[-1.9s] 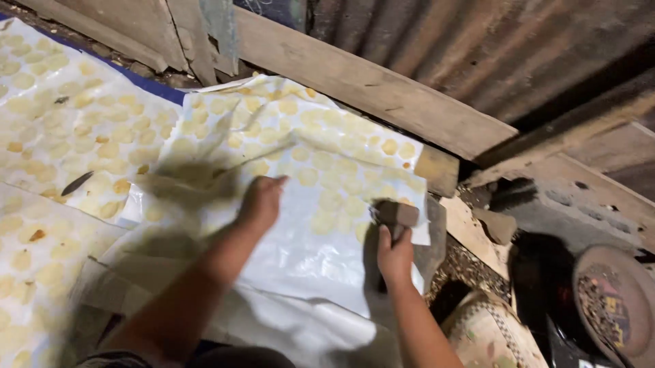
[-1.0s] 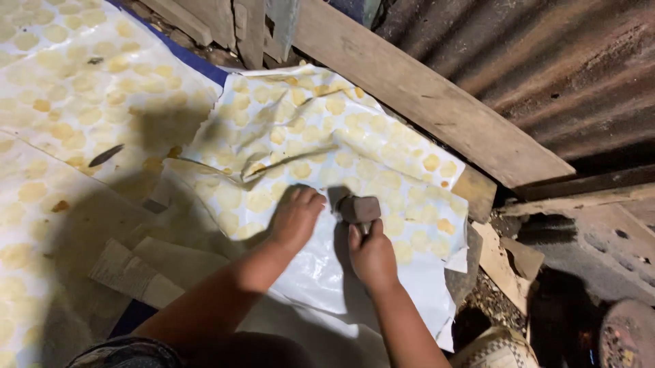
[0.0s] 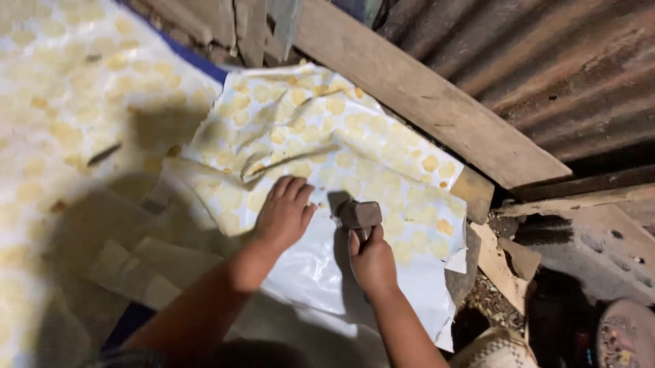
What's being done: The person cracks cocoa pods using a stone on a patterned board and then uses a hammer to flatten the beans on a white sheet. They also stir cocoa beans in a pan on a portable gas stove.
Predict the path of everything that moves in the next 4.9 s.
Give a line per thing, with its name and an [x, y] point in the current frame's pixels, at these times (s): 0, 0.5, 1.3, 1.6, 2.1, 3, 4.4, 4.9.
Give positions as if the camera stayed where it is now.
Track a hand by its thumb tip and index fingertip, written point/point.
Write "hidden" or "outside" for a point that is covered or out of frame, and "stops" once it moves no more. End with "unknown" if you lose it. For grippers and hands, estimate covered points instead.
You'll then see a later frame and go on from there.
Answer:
metal hammer with brown handle: [362, 225] [359, 215] [374, 194] [350, 207] [339, 205] [367, 162] [323, 196] [338, 260]
left hand: [315, 211]/[313, 189] [319, 221]/[319, 203] [310, 202]/[307, 196] [295, 207]/[299, 200] [305, 204]/[303, 182] [298, 195]/[291, 181] [278, 226]/[272, 199] [277, 212]/[284, 204]
right hand: [354, 236]/[369, 235] [349, 218]/[365, 222] [364, 199]/[368, 205] [340, 210]/[359, 216] [344, 205]/[354, 214] [343, 179]/[350, 188] [309, 198]/[328, 205] [330, 270]/[346, 267]

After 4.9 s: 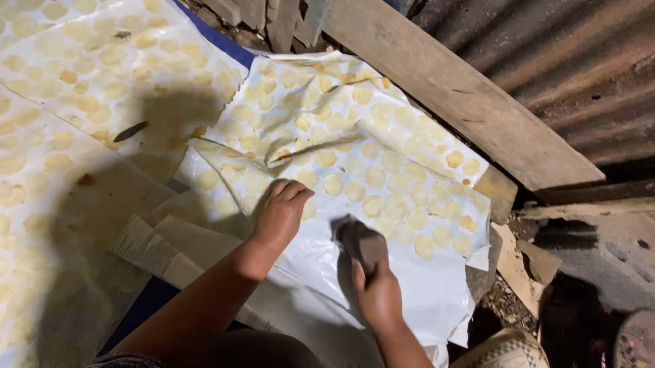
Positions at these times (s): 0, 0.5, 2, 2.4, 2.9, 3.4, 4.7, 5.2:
metal hammer with brown handle: [364, 254] [400, 224] [419, 230] [375, 211] [408, 261] [418, 269] [425, 277] [421, 264]
white plastic sheet with flattened yellow discs: [333, 223] [333, 223] [333, 223] [333, 223] [340, 214] [337, 203] [310, 177] [305, 193]
left hand: [305, 203]/[313, 195] [327, 213]/[331, 199] [339, 216]/[347, 200] [306, 206]/[311, 188] [335, 204]/[330, 169] [328, 173]/[328, 148] unknown
right hand: [356, 264]/[372, 261] [386, 241]/[389, 239] [398, 246]/[397, 250] [366, 225]/[383, 231] [404, 269]/[414, 268] [416, 281]/[425, 271] [521, 201]/[521, 202] [419, 273]/[433, 267]

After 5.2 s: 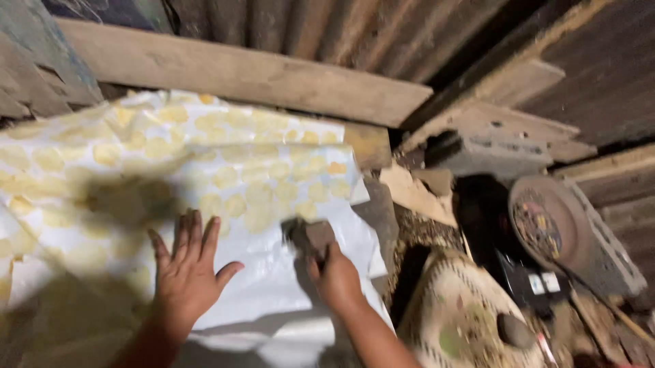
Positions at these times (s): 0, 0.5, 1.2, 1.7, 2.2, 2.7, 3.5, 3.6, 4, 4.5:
white plastic sheet with flattened yellow discs: [194, 240] [217, 203] stops
small heap of cracked bean shells: [486, 348] [486, 348] [486, 348] [486, 348] [486, 348] [486, 348] [486, 348] outside outside outside
handful of shelled beans: hidden hidden hidden hidden hidden [508, 367] [453, 320] [440, 319] [441, 324] [469, 343]
right hand: [314, 264]/[326, 249] [480, 336]/[479, 318] outside/[497, 362] [519, 366]/[516, 364] [520, 367]/outside outside outside/[525, 357] outside outside outside

